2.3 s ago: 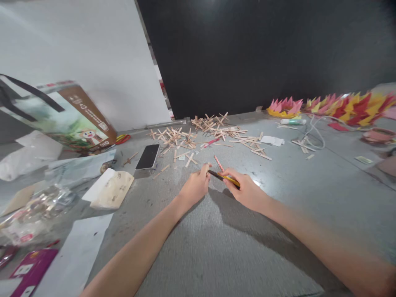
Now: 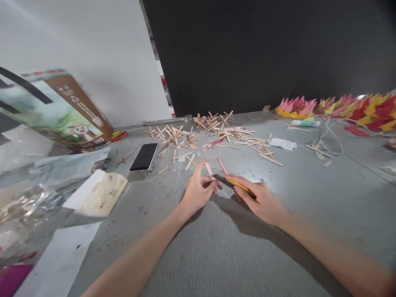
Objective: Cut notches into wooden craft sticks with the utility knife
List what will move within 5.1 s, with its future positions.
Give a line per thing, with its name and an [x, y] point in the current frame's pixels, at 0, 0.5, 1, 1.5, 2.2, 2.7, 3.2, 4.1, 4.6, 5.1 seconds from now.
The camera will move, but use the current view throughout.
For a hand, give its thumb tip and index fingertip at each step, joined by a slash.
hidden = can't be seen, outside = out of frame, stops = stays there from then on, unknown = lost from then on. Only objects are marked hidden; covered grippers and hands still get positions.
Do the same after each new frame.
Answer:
yellow and black utility knife: [234, 184] [235, 186] [238, 190] [243, 178] [244, 173] [242, 176] [239, 175] [240, 174] [239, 176] [237, 180]
wooden craft stick: [209, 171] [210, 172] [212, 172] [211, 168] [217, 173] [228, 188] [224, 196] [226, 196] [226, 200] [228, 207]
left hand: [221, 181]/[210, 161] [216, 182]/[215, 168] [218, 184]/[217, 168] [217, 176]/[212, 172] [214, 175]/[215, 183] [226, 190]/[225, 195] [229, 188]/[226, 200] [230, 192]/[228, 197] [232, 196]/[229, 201] [231, 205]/[229, 208]
right hand: [237, 188]/[226, 179] [235, 189]/[225, 182] [236, 182]/[227, 178] [244, 172]/[235, 167] [241, 173]/[237, 170] [233, 182]/[235, 187] [233, 183]/[236, 189] [234, 182]/[234, 185] [233, 184]/[237, 191] [231, 188]/[240, 197]

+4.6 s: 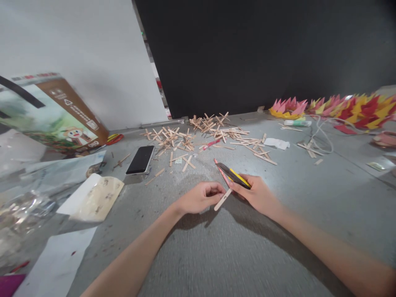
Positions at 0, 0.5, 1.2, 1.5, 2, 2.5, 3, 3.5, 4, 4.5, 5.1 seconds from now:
yellow and black utility knife: [235, 176] [233, 180] [231, 182] [250, 166] [234, 171] [223, 177] [233, 169] [228, 177] [233, 167] [244, 170] [243, 171]
wooden craft stick: [223, 200] [225, 207] [221, 211] [231, 184] [208, 162] [211, 163] [212, 165] [211, 163] [212, 165] [215, 168] [222, 181]
left hand: [228, 196]/[226, 201] [228, 204]/[226, 208] [225, 201]/[229, 203] [225, 189]/[225, 207] [206, 170]/[209, 179] [208, 172]/[209, 181] [211, 172]/[207, 183] [209, 171]/[207, 181] [211, 173]/[207, 183] [209, 175]/[204, 187] [213, 183]/[202, 193]
right hand: [229, 184]/[234, 190] [228, 188]/[236, 196] [226, 190]/[233, 198] [241, 171]/[244, 178] [236, 180]/[229, 163] [232, 186]/[221, 170] [241, 177]/[228, 163] [237, 184]/[224, 170] [242, 176]/[229, 163] [236, 176]/[235, 161] [234, 179]/[236, 178]

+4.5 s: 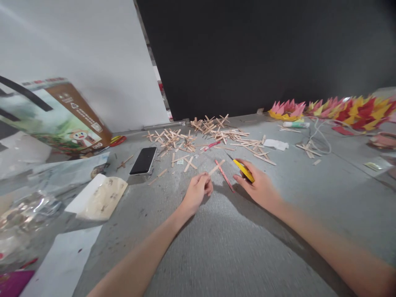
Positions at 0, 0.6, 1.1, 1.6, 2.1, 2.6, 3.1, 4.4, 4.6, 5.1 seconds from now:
yellow and black utility knife: [244, 170] [243, 170] [241, 170] [234, 177] [234, 179] [237, 173] [239, 173] [267, 186] [255, 203] [249, 200]
wooden craft stick: [216, 168] [222, 180] [225, 182] [211, 169] [211, 170] [226, 181] [231, 196] [227, 203] stops
left hand: [210, 175]/[205, 187] [214, 183]/[203, 192] [223, 186]/[226, 194] [214, 176]/[214, 175] [212, 174]/[211, 178] [221, 185]/[217, 198] [228, 198]/[218, 211] [232, 224]/[237, 193] stops
right hand: [236, 176]/[235, 161] [234, 178]/[236, 178] [231, 177]/[237, 181] [233, 179]/[238, 187] [231, 183]/[230, 182] [235, 177]/[234, 177] [236, 177]/[235, 178] [260, 192]/[255, 187] [253, 203]/[240, 198] [247, 202]/[236, 198]

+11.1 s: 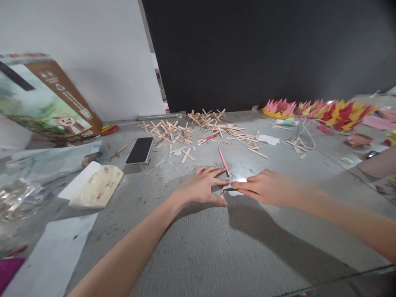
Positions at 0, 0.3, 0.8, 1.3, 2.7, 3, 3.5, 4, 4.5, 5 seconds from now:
yellow and black utility knife: [239, 188] [238, 188] [238, 189] [233, 188] [240, 191] [236, 192] [237, 191] [236, 193] [226, 190] [224, 188]
wooden craft stick: [223, 191] [222, 192] [223, 194] [223, 197] [223, 196] [223, 196] [223, 196] [223, 196] [221, 198] [222, 203]
right hand: [243, 190]/[233, 185] [243, 190]/[233, 186] [243, 191]/[235, 188] [239, 188]/[232, 190] [241, 197]/[243, 200] [235, 195]/[237, 198] [235, 195]/[235, 196] [235, 196]/[236, 195] [243, 193]/[242, 199] unknown

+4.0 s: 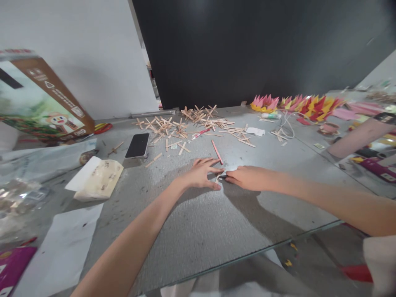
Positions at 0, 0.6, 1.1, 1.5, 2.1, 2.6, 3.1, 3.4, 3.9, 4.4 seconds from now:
yellow and black utility knife: [228, 177] [220, 175] [218, 173] [216, 171] [218, 165] [217, 169] stops
left hand: [222, 190]/[225, 172] [219, 189]/[224, 177] [223, 179]/[224, 174] [223, 176]/[219, 176] [220, 177]/[217, 176] [219, 177]/[217, 176] [217, 178]/[217, 173] [200, 165]/[205, 157] [199, 164]/[202, 156] [208, 173]/[216, 170]

